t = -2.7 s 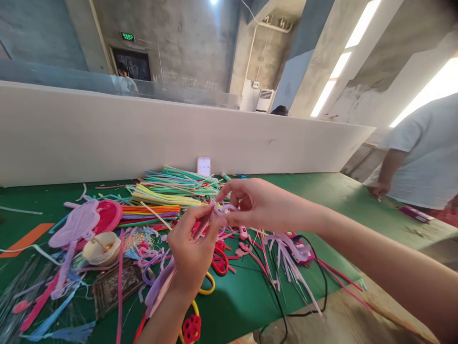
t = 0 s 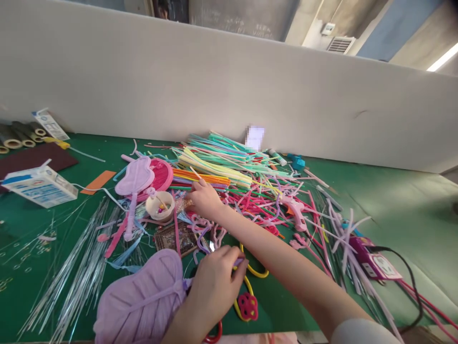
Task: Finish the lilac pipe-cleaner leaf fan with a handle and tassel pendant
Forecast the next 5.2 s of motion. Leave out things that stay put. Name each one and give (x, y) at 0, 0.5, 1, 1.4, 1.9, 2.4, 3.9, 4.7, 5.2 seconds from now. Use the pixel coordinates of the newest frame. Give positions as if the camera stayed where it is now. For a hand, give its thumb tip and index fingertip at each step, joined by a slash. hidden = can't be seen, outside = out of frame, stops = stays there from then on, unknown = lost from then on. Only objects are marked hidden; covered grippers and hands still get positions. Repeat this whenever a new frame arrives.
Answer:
lilac pipe-cleaner leaf fan: (140, 299) (144, 296) (143, 301) (140, 300) (134, 301) (154, 304) stops
small metal jump ring: hidden hidden hidden hidden hidden (197, 205) (241, 260) (244, 269) (247, 263)
small clear bag of metal rings: (186, 204) (186, 202) (213, 213) (207, 212) hidden hidden (220, 214) stops
left hand: (241, 260)/(245, 265) (241, 252)/(243, 251) (208, 229)/(210, 231) (200, 251)/(202, 250) (198, 259)/(203, 259) (193, 249)/(195, 243) (233, 254)/(237, 264) (240, 276)/(243, 290) (147, 227)/(148, 232)
right hand: (187, 208)/(186, 200) (192, 204)/(195, 203) (225, 213)/(217, 212) (210, 206)/(203, 204) (186, 213)/(187, 206) (192, 209)/(192, 214) (250, 259)/(248, 263) (251, 284)/(253, 284) (251, 266)/(254, 272)

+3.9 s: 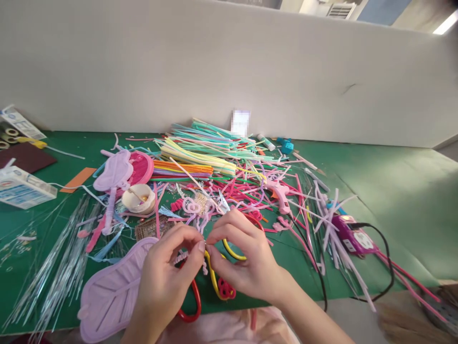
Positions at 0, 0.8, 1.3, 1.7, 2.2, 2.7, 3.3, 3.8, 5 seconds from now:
light blue tassel with cord loop: hidden hidden hidden hidden (145, 261) (180, 260) (203, 300) (201, 279) (149, 289)
small metal jump ring: (205, 247) (211, 255) (217, 249) (218, 253) (221, 249) (205, 235) (221, 233) (223, 235) hidden
left hand: (199, 242)/(202, 251) (208, 262)/(208, 275) (121, 222)/(124, 227) (119, 219)/(125, 230) (156, 240)/(154, 246) (199, 248)/(200, 246) (206, 251)/(219, 243) (210, 240)/(208, 238) (158, 262)/(158, 273)
right hand: (212, 245)/(207, 249) (217, 269)/(217, 269) (221, 251)/(223, 257) (222, 256)/(224, 261) (219, 249)/(225, 256) (199, 245)/(211, 241) (221, 233)/(229, 238) (222, 240)/(231, 243) (188, 224)/(186, 226)

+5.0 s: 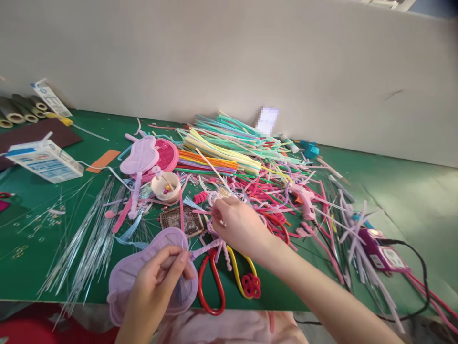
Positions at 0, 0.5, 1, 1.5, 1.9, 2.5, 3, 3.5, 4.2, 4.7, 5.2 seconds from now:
light blue tassel with cord loop: (182, 277) (182, 279) (184, 282) (184, 281) (184, 280) (186, 248) (191, 242) (207, 240) (198, 243) (205, 241) (173, 239)
small purple bead: hidden hidden hidden hidden hidden (207, 221) (219, 213) (236, 217) hidden hidden hidden
left hand: (191, 251)/(188, 262) (185, 247)/(182, 251) (191, 249)/(190, 258) (189, 248)/(188, 257) (189, 248)/(188, 256) (197, 233)/(200, 241) (206, 229)/(210, 241) (224, 230)/(224, 228) (184, 204)/(206, 205) (191, 203)/(213, 203) (175, 209)/(176, 209)
right hand: (216, 217)/(213, 218) (188, 223)/(190, 223) (203, 217)/(199, 216) (212, 214)/(208, 214) (205, 211)/(203, 214) (208, 223)/(203, 221) (222, 213)/(214, 216) (241, 215)/(232, 225) (201, 208)/(201, 215) (203, 206)/(203, 219) (202, 215)/(202, 217)

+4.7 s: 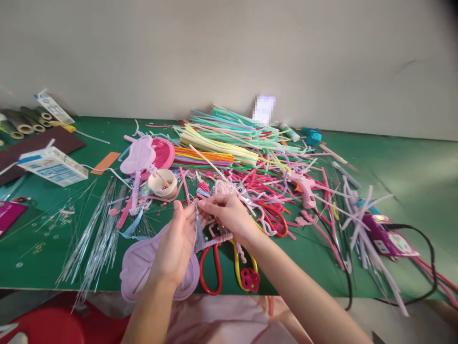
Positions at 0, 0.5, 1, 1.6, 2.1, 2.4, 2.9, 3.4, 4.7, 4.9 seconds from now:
light blue tassel with cord loop: (199, 232) (169, 232) (169, 235) (198, 220) (191, 230) (173, 216) (173, 219) (195, 242) (170, 226) (169, 228)
left hand: (183, 197)/(206, 197) (169, 203)/(170, 204) (171, 206)/(173, 208) (202, 207)/(209, 217) (189, 203)/(202, 212) (179, 208)/(180, 212) (177, 207)/(182, 210) (201, 216)/(198, 213) (188, 212)/(185, 211) (187, 213)/(184, 215)
right hand: (195, 199)/(197, 212) (199, 209)/(199, 211) (192, 208)/(191, 213) (208, 204)/(209, 212) (205, 202)/(205, 209) (210, 211)/(206, 212) (201, 213)/(201, 216) (230, 225)/(228, 217) (225, 208)/(222, 209) (213, 216)/(206, 214)

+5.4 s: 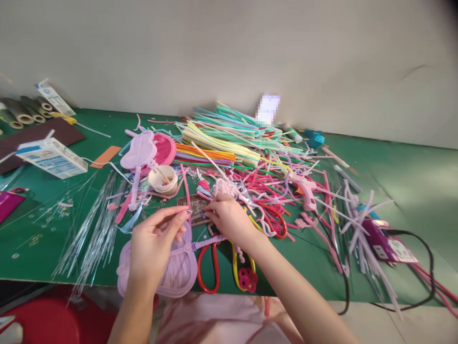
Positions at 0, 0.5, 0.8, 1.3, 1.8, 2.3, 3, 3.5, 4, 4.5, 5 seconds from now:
light blue tassel with cord loop: (172, 227) (172, 226) (203, 239) (206, 239) (208, 245) (213, 243) (181, 246) (198, 247) (200, 246) (181, 237) (153, 228)
small purple bead: hidden hidden (220, 232) (222, 234) hidden hidden hidden hidden (224, 220) hidden hidden
left hand: (187, 212)/(184, 207) (184, 211)/(180, 207) (216, 231)/(215, 231) (220, 230)/(217, 230) (227, 238)/(226, 236) (226, 239)/(231, 242) (197, 234)/(200, 236) (214, 237)/(219, 232) (211, 230)/(214, 227) (193, 221)/(194, 220) (170, 216)/(169, 216)
right hand: (207, 212)/(204, 213) (214, 211)/(210, 209) (220, 232)/(213, 230) (225, 238)/(217, 233) (232, 233)/(230, 238) (232, 230)/(232, 244) (216, 220)/(208, 210) (229, 214)/(219, 216) (229, 218)/(221, 214) (221, 208)/(219, 210) (206, 215)/(200, 217)

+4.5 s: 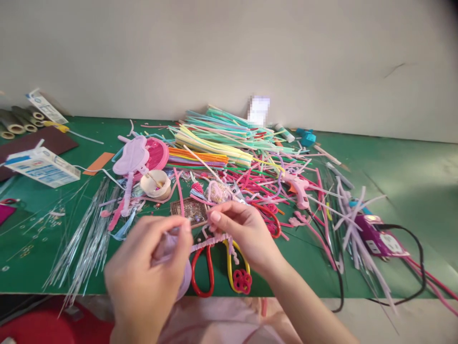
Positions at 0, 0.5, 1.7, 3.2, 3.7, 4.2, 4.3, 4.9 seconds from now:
light blue tassel with cord loop: (169, 243) (143, 235) (189, 261) (188, 249) (187, 247) (191, 245) (194, 242) (207, 241)
left hand: (181, 226)/(182, 225) (161, 221)/(160, 222) (203, 239)/(212, 243) (207, 234)/(211, 244) (210, 234)/(213, 232) (212, 230)/(210, 227) (215, 232)/(215, 229) (212, 236)/(220, 235)
right hand: (210, 211)/(209, 213) (200, 219)/(194, 221) (216, 240)/(219, 229) (211, 235)/(215, 236) (223, 226)/(225, 222) (219, 233)/(217, 238) (222, 227)/(220, 235) (218, 226)/(232, 245)

